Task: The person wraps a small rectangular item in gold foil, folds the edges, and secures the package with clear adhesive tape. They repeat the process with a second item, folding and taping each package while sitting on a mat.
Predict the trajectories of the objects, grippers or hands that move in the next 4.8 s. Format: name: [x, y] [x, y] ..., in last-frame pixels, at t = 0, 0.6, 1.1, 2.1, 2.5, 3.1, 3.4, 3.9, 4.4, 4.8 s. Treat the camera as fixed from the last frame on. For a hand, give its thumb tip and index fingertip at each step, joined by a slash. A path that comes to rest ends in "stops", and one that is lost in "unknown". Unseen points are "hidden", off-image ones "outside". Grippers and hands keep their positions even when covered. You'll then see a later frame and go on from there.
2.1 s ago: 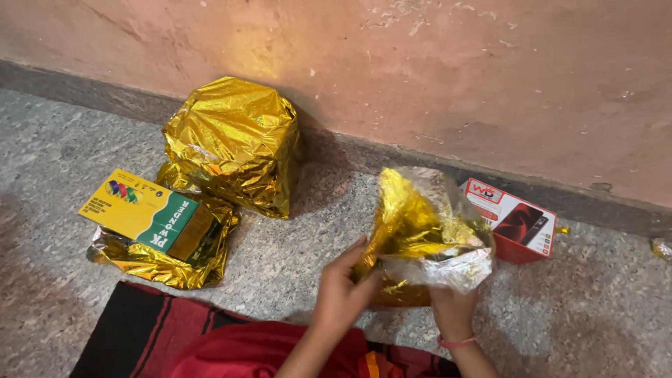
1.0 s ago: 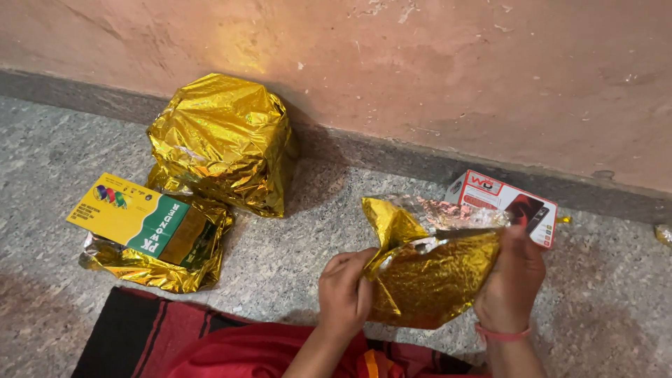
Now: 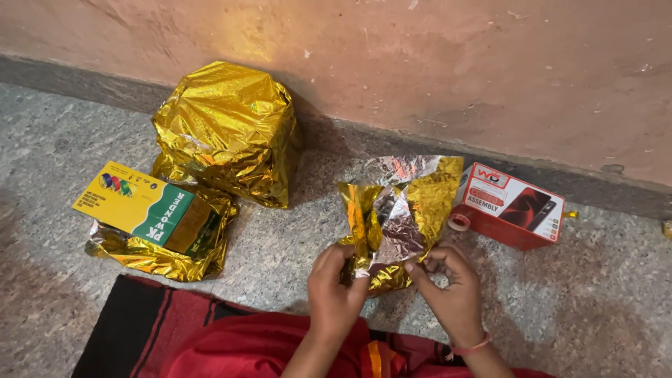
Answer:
small box wrapped in gold foil: [391, 233] [392, 245] [390, 242] [393, 247] [396, 249] [394, 249] [394, 248] [405, 246] [398, 253] [408, 257]
left hand: [356, 269]/[350, 256] [339, 234]/[314, 198] [339, 254]/[317, 222] [348, 251]/[346, 245] [376, 275]/[358, 242] [361, 243]/[338, 209] [333, 190]/[336, 197] [368, 281]/[361, 273] [380, 293]/[381, 285] [382, 276]/[371, 247]
right hand: [409, 268]/[420, 264] [399, 274]/[407, 256] [403, 270]/[414, 257] [412, 263]/[414, 257] [401, 267]/[408, 254] [392, 269]/[403, 256] [396, 268]/[406, 257] [404, 257]/[410, 243] [420, 278]/[413, 273] [397, 286]/[406, 260]

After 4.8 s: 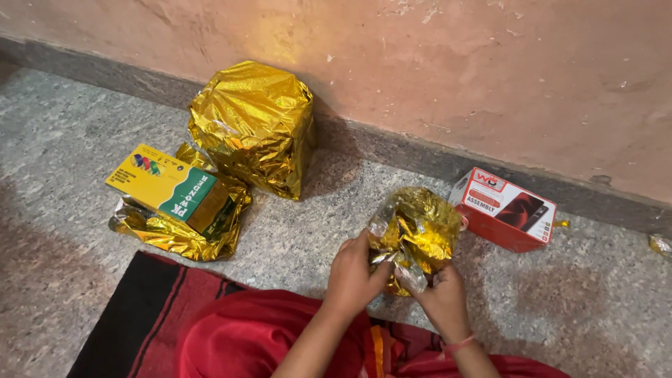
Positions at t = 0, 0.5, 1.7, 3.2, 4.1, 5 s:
left hand: [385, 261]/[376, 235] [386, 263]/[383, 247] [393, 279]/[376, 230] [398, 269]/[402, 248] [374, 258]/[382, 215] [366, 258]/[361, 248]
right hand: [398, 274]/[407, 252] [404, 269]/[407, 255] [408, 260]/[414, 255] [423, 268]/[428, 246] [429, 274]/[421, 252] [427, 273]/[436, 272]

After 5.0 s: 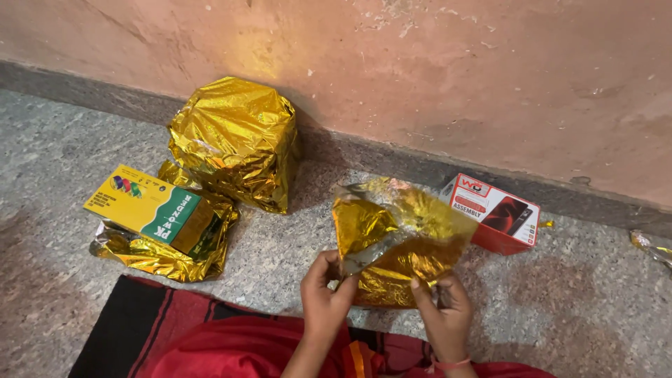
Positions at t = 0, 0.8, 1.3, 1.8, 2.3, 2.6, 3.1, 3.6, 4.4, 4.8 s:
small box wrapped in gold foil: [397, 252] [395, 256] [400, 261] [402, 260] [397, 250] [404, 251] [408, 249] [397, 263] [403, 281] [402, 279]
left hand: [354, 273]/[349, 264] [365, 250]/[352, 247] [364, 246]/[350, 202] [317, 211]/[319, 168] [362, 269]/[352, 270] [383, 281]/[367, 259] [377, 266]/[363, 266] [375, 292]/[385, 278] [383, 290]/[379, 239] [352, 269]/[379, 235]
right hand: [416, 285]/[424, 284] [402, 283]/[412, 263] [407, 294]/[409, 288] [415, 292]/[414, 285] [406, 269]/[421, 257] [418, 268]/[424, 259] [404, 264]/[426, 250] [425, 282]/[419, 271] [413, 289]/[430, 261] [390, 278]/[393, 229]

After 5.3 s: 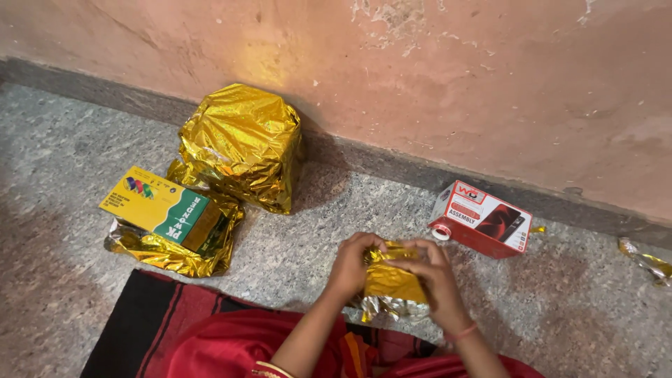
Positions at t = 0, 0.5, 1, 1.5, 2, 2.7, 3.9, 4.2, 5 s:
small box wrapped in gold foil: [394, 279] [394, 271] [400, 259] [403, 258] [386, 254] [393, 258] [393, 277] [396, 280] [400, 279]
left hand: [388, 265]/[383, 251] [380, 261]/[372, 228] [380, 266]/[377, 232] [394, 258]/[371, 243] [371, 266]/[354, 251] [386, 267]/[373, 248] [381, 310]/[382, 281] [378, 312]/[388, 280] [374, 305]/[395, 286]
right hand: [397, 279]/[386, 264] [375, 301]/[403, 269] [394, 278]/[402, 262] [433, 286]/[440, 258] [402, 291]/[409, 262] [402, 272]/[404, 263] [403, 286]/[407, 271] [420, 271]/[412, 258] [500, 265]/[483, 261]

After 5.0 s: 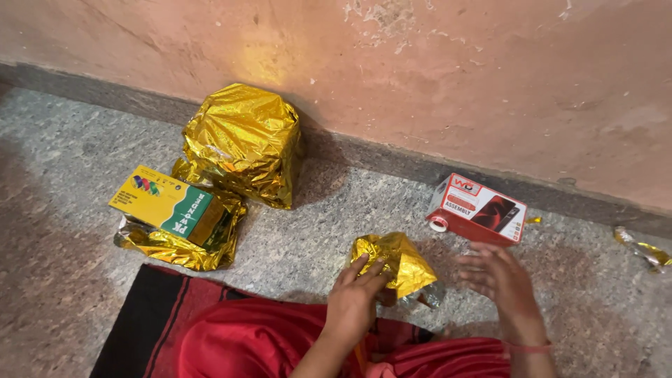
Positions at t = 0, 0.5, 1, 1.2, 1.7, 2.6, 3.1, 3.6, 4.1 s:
small box wrapped in gold foil: [393, 268] [385, 264] [390, 272] [390, 271] [406, 261] [418, 249] [404, 258] [397, 269] [404, 281]
left hand: [368, 293]/[388, 275] [369, 281]/[384, 268] [366, 276]/[377, 239] [367, 271]/[373, 235] [382, 249]/[399, 223] [401, 252]/[411, 239] [385, 271]/[369, 262] [393, 282]/[365, 237] [381, 297]/[388, 256]
right hand: [489, 253]/[473, 250] [407, 289]/[400, 269] [403, 304]/[399, 281] [403, 289]/[404, 261] [418, 268]/[416, 237] [413, 271]/[411, 259] [402, 290]/[400, 271] [406, 312]/[403, 297] [422, 302]/[413, 305]

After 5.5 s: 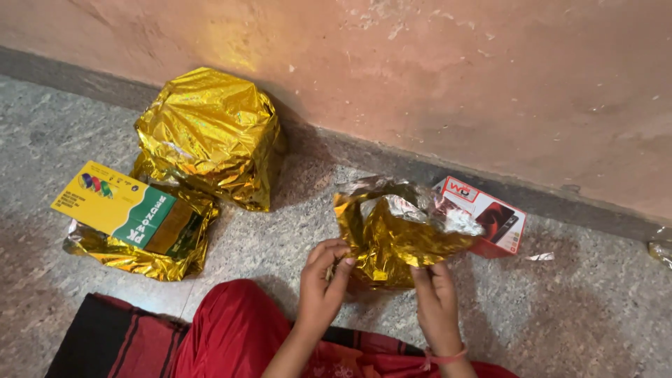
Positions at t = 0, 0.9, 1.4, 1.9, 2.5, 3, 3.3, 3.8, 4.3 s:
small box wrapped in gold foil: [394, 239] [390, 227] [390, 227] [387, 234] [394, 228] [390, 237] [398, 240] [388, 244] [381, 244]
left hand: [349, 259]/[349, 252] [373, 250]/[379, 236] [364, 244]/[363, 232] [333, 233]/[340, 240] [368, 273]/[341, 209] [319, 221]/[304, 207] [375, 306]/[333, 260] [370, 294]/[346, 250] [359, 254]/[331, 215]
right hand: [415, 266]/[409, 255] [397, 252]/[403, 244] [424, 260]/[421, 238] [423, 260]/[418, 259] [419, 247]/[403, 258] [404, 274]/[399, 258] [395, 273]/[396, 257] [390, 269]/[409, 237] [378, 267]/[393, 242]

